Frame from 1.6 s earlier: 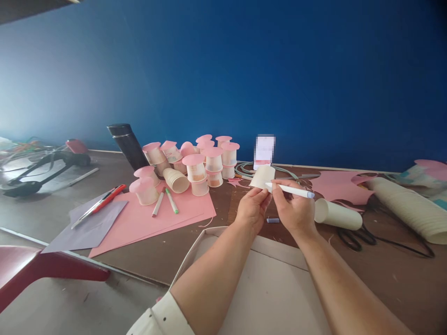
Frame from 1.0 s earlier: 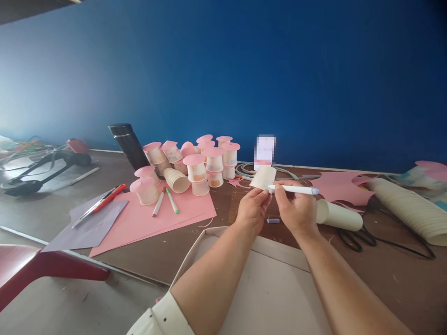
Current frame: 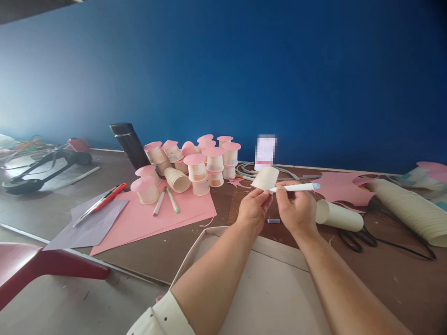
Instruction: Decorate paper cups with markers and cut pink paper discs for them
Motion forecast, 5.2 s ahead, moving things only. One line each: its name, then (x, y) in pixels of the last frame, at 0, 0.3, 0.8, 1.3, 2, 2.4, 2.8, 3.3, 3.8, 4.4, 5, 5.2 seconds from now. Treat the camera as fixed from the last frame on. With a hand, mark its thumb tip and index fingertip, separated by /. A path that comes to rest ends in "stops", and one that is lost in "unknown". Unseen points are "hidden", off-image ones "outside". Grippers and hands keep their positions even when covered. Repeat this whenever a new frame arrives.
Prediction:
white marker with pale blue end: (295, 188) (302, 187) (299, 187) (293, 187) (294, 187) (293, 187) (295, 188) (294, 186) (305, 186) (299, 186) stops
left hand: (271, 190)/(271, 186) (264, 191)/(263, 189) (264, 189)/(266, 187) (264, 188)/(266, 186) (264, 190)/(267, 187) (269, 191)/(273, 192) (270, 192)/(273, 198) (272, 195)/(276, 199) stops
right hand: (279, 186)/(277, 187) (285, 182)/(284, 181) (281, 183)/(282, 185) (279, 185)/(278, 186) (279, 185)/(279, 186) (278, 185)/(278, 187) (279, 186)/(279, 187) (279, 185)/(278, 187) (287, 182)/(286, 183) (283, 184)/(282, 185) stops

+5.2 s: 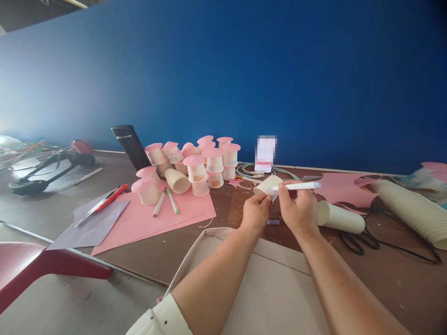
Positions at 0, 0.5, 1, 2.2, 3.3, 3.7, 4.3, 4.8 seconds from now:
left hand: (274, 195)/(275, 203) (271, 193)/(274, 200) (272, 193)/(274, 197) (268, 191)/(273, 192) (270, 192)/(273, 199) (271, 193)/(275, 198) (268, 191)/(271, 193) (267, 189)/(268, 192)

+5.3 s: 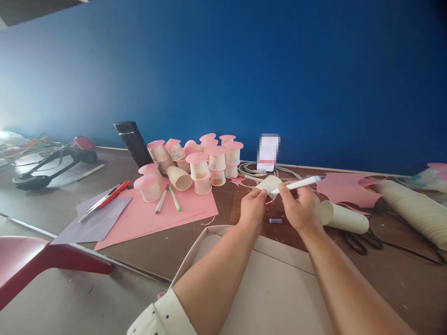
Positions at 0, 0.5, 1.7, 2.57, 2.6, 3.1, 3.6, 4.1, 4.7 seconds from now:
white paper cup: (270, 185) (270, 188) (272, 188) (273, 187) (273, 187) (274, 186) (273, 187) (267, 181) (282, 188)
white marker with pale blue end: (298, 184) (295, 185) (302, 184) (302, 183) (302, 183) (306, 184) (306, 182) (304, 188) (307, 193)
left hand: (268, 189)/(271, 192) (270, 190)/(275, 194) (275, 191)/(280, 195) (276, 190)/(279, 197) (275, 191)/(279, 197) (276, 192)/(278, 201) (275, 193)/(279, 200) (261, 185)/(265, 183) (277, 188)/(281, 193)
right hand: (280, 184)/(281, 187) (279, 184)/(279, 186) (285, 181)/(285, 183) (283, 182)/(283, 184) (283, 182)/(283, 184) (288, 180)/(287, 182) (287, 181)/(287, 183) (292, 179)/(294, 173) (289, 178)/(289, 183)

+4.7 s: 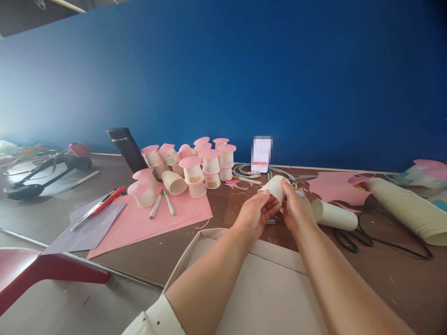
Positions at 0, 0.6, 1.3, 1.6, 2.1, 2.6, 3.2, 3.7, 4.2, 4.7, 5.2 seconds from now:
white paper cup: (274, 189) (265, 186) (258, 182) stops
white marker with pale blue end: (298, 194) (290, 190) (289, 186) (289, 186) (296, 185) (291, 186) (287, 186) (297, 184) (290, 184) (284, 186) (282, 185)
left hand: (268, 189)/(273, 194) (254, 187)/(261, 187) (251, 185)/(256, 184) stops
right hand: (280, 179)/(281, 184) (279, 181)/(283, 180) (274, 183)/(271, 185) (274, 184)/(271, 185) (281, 181)/(276, 182) (275, 184)/(272, 184) (271, 184)/(269, 184) (280, 181)/(277, 183) (276, 183)/(273, 185) (269, 186)/(268, 187) (268, 186)/(267, 187)

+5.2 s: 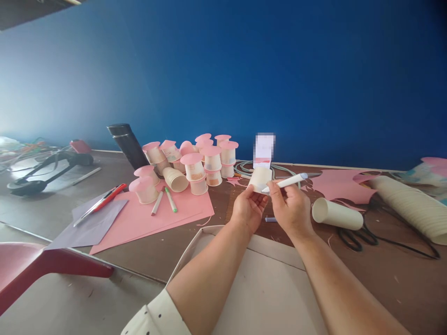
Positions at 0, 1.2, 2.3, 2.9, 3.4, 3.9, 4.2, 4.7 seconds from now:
white marker with pale blue end: (286, 182) (297, 182) (296, 182) (293, 181) (289, 182) (301, 180) (298, 181) (292, 181)
right hand: (271, 183)/(270, 185) (279, 179)/(276, 182) (280, 180)/(277, 183) (276, 180)/(275, 183) (273, 181)/(273, 184) (286, 176)/(283, 179) (281, 179)/(280, 182) (276, 181)/(275, 184)

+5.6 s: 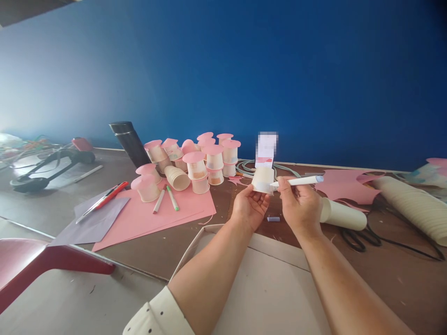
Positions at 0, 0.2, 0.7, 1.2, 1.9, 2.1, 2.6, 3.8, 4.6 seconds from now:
white paper cup: (263, 181) (264, 181) (265, 181) (264, 181) (264, 181) (264, 181) (263, 182) (271, 188) (272, 190)
white marker with pale blue end: (298, 181) (295, 183) (294, 181) (291, 180) (288, 181) (288, 181) (292, 183) (295, 188) (296, 193)
left hand: (254, 185)/(258, 184) (255, 185)/(259, 183) (255, 185)/(260, 183) (255, 185)/(259, 184) (256, 186)/(260, 184) (255, 186)/(260, 185) (256, 186)/(260, 185) (259, 185)/(264, 185) (258, 178)/(273, 178)

